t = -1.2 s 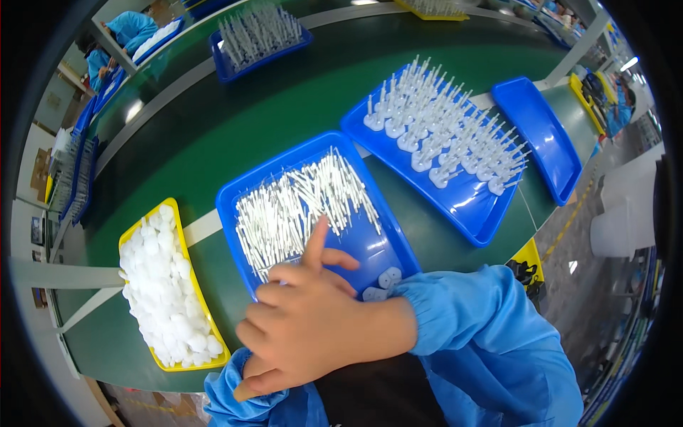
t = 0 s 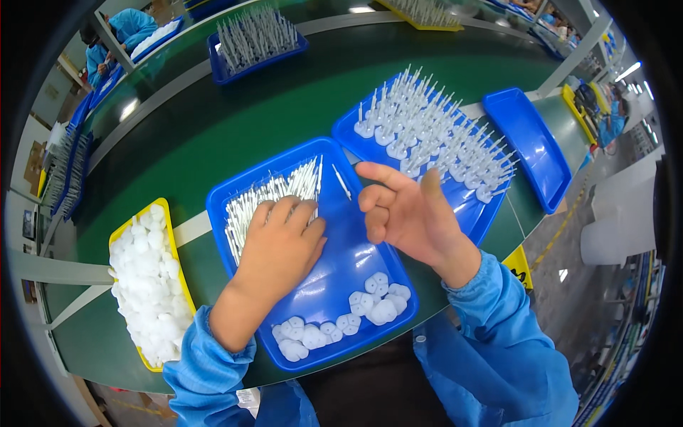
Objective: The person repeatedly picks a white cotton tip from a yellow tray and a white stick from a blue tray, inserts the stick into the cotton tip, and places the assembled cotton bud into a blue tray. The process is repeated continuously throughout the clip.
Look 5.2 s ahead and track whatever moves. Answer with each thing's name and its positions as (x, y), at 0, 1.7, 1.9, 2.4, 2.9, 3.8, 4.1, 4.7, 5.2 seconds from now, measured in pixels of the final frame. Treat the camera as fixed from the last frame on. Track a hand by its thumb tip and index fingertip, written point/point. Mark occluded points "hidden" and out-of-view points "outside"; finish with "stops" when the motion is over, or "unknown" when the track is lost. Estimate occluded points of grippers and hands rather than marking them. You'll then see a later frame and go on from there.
white plastic disc: (377, 284) (377, 284) (377, 284) (377, 284) (377, 284) (284, 226) (274, 226) (277, 227) (284, 232)
thin white stick: hidden (321, 183) (318, 197) (319, 206) (334, 209) (339, 225) (314, 228) (304, 226) (298, 227)
left hand: (318, 243)/(321, 221) (321, 196)/(316, 188) (318, 210)/(310, 199) (316, 216)/(310, 195) (303, 204)/(305, 198) (292, 238)/(295, 213) (279, 238)/(269, 208) (284, 240)/(275, 211) (285, 249)/(282, 217)
right hand: (437, 166)/(353, 168) (362, 214)/(358, 182) (331, 221)/(325, 191) (327, 212)/(327, 200) (327, 216)/(329, 207) (324, 231)/(319, 217) (305, 236)/(299, 222) (301, 236)/(301, 229) (304, 234)/(306, 229)

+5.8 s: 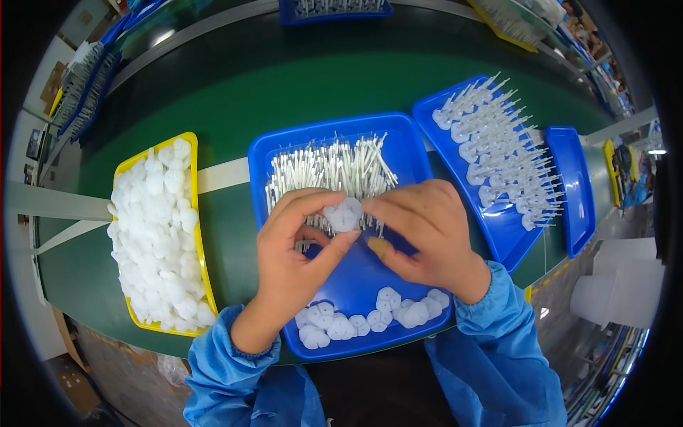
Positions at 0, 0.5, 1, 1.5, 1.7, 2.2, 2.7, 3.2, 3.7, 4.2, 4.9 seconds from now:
white plastic disc: (344, 215) (347, 218) (357, 225) (333, 205) (337, 213) (331, 207) (339, 207) (346, 213) (348, 221) (348, 217) (355, 223)
thin white stick: hidden hidden hidden (350, 248) (358, 251) (360, 245) (360, 239) (367, 245) (375, 248) hidden hidden
thin white stick: hidden hidden hidden (388, 173) (394, 202) (360, 216) (359, 213) (361, 214) (361, 215) hidden hidden
left hand: (348, 233)/(341, 195) (349, 239)/(351, 191) (352, 244)/(361, 199) (334, 218)/(336, 186) (339, 223)/(345, 191) (335, 221)/(335, 189) (334, 221)/(339, 191) (339, 229)/(348, 198) (341, 236)/(347, 203) (352, 237)/(345, 194) (354, 244)/(360, 200)
right hand: (375, 235)/(366, 205) (380, 239)/(363, 211) (398, 254)/(383, 235) (397, 193)/(388, 168) (379, 219)/(386, 195) (369, 227)/(366, 211) (369, 227)/(367, 215) (364, 227)/(367, 218) (366, 225)/(365, 217) (377, 235)/(367, 202) (386, 231)/(372, 209)

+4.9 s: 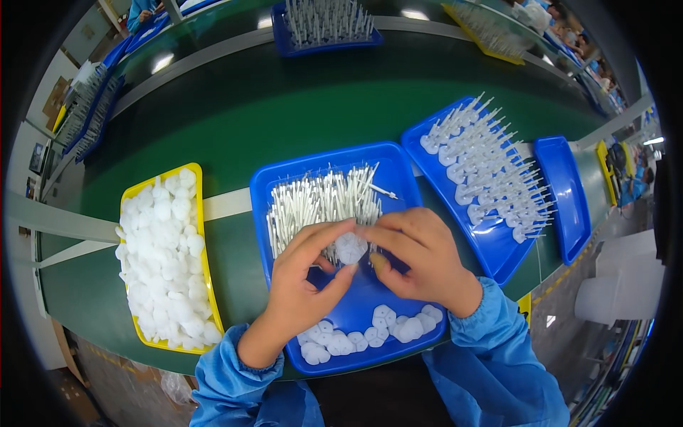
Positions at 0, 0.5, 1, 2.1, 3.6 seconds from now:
white plastic disc: (350, 247) (330, 247) (338, 241) stops
thin white stick: hidden (338, 275) (347, 268) (348, 257) hidden
thin white stick: hidden (320, 281) (328, 263) (348, 251) hidden
thin white stick: (382, 191) (382, 198) (388, 227) (361, 245) hidden
left hand: (350, 265)/(354, 225) (326, 246)/(333, 223) (331, 257)/(342, 212) (325, 250)/(333, 221) (346, 259)/(336, 221)
right hand: (379, 253)/(365, 233) (391, 205)/(385, 192) (386, 227)/(398, 220) (363, 256)/(358, 239) (361, 247)/(359, 227)

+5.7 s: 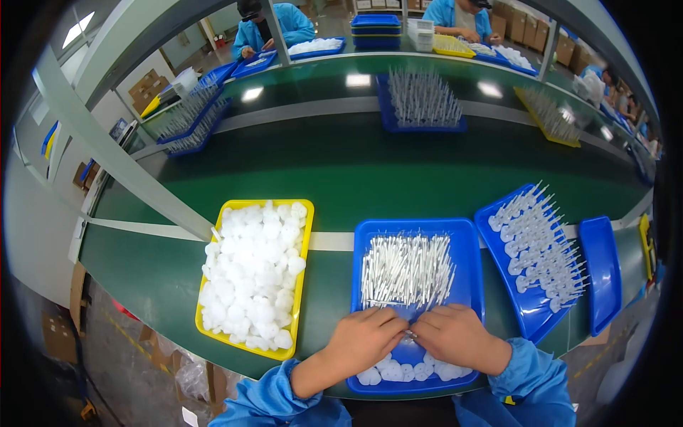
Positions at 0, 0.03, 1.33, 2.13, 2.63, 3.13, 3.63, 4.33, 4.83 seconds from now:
white plastic disc: (408, 334) (408, 333) (536, 314) hidden hidden hidden hidden hidden hidden
white plastic disc: (434, 354) (434, 354) (434, 354) (421, 336) (405, 269) (406, 267) (411, 273) (416, 284) (418, 279)
left hand: (398, 335)/(402, 328) (398, 335)/(401, 328) (383, 333)/(396, 324) (412, 340)/(426, 330) (405, 277)/(410, 255) (403, 279)/(407, 253) (407, 284)/(417, 260) (407, 295)/(421, 269) (420, 296)/(420, 265)
right hand: (418, 340)/(418, 333) (418, 340)/(418, 333) (528, 314)/(532, 308) (455, 290)/(453, 283) (428, 289)/(427, 276) (430, 290)/(431, 277) (430, 292)/(430, 283) stops

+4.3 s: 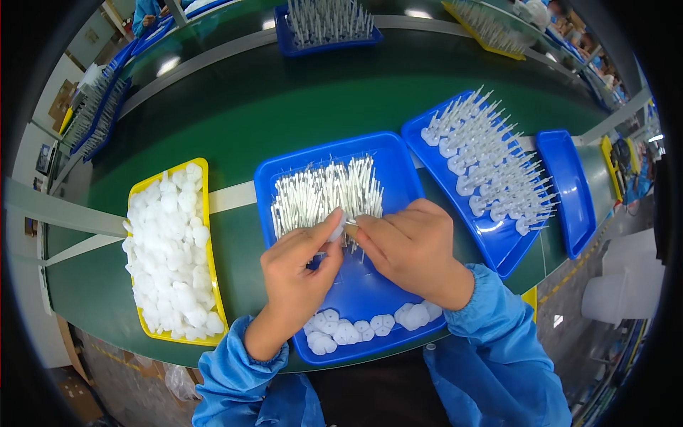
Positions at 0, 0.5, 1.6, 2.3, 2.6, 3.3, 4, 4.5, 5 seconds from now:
white plastic disc: (338, 228) (339, 222) (319, 224) (328, 220) (326, 224) (323, 225) (325, 217) stops
thin white stick: (352, 224) (353, 222) hidden (334, 255) (338, 260) (349, 256) (346, 256) (345, 251) (350, 249)
thin white stick: hidden hidden hidden hidden (373, 218) (372, 218) (356, 227) (352, 225) (349, 222)
left hand: (333, 242)/(339, 208) (348, 241)/(338, 204) (326, 236)/(324, 206) (327, 229)/(322, 199) (325, 234)/(321, 204) (331, 236)/(328, 207) (327, 230)/(323, 202) stops
right hand: (358, 233)/(362, 224) (357, 234)/(361, 223) (395, 241)/(385, 229) (384, 241)/(379, 236) (376, 228)/(372, 219) (363, 229)/(361, 216) (361, 241)/(356, 225) (362, 238)/(356, 229) (359, 235)/(355, 222)

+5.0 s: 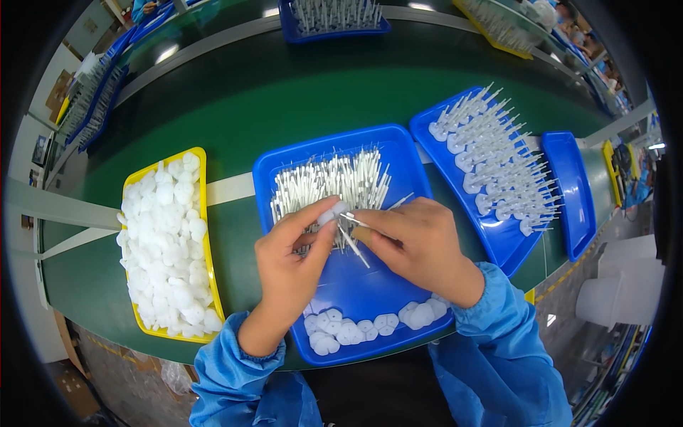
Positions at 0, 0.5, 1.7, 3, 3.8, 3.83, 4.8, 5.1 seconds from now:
white plastic disc: (333, 212) (344, 228) (346, 230) (337, 216) (322, 215) (322, 215) (342, 229) (345, 223)
thin white stick: (354, 247) (363, 247) hidden (348, 255) (344, 250) (342, 251) (364, 258) (372, 253)
thin white stick: (354, 219) (357, 222) hidden (366, 247) (350, 245) (349, 246) (367, 255) (374, 250)
thin white stick: hidden hidden hidden (395, 209) (360, 227) (360, 226) stops
left hand: (332, 227)/(331, 199) (337, 239)/(346, 211) (352, 249)/(346, 206) (333, 242)/(343, 193) (321, 233)/(322, 195) (321, 234)/(323, 196) (330, 247)/(341, 214) (345, 244)/(344, 207)
right hand: (364, 232)/(360, 218) (364, 229)/(366, 226) (379, 249)/(359, 226) (383, 220)/(387, 202) (371, 238)/(364, 222) (371, 238)/(365, 222) (363, 233)/(369, 228) (364, 234)/(367, 225)

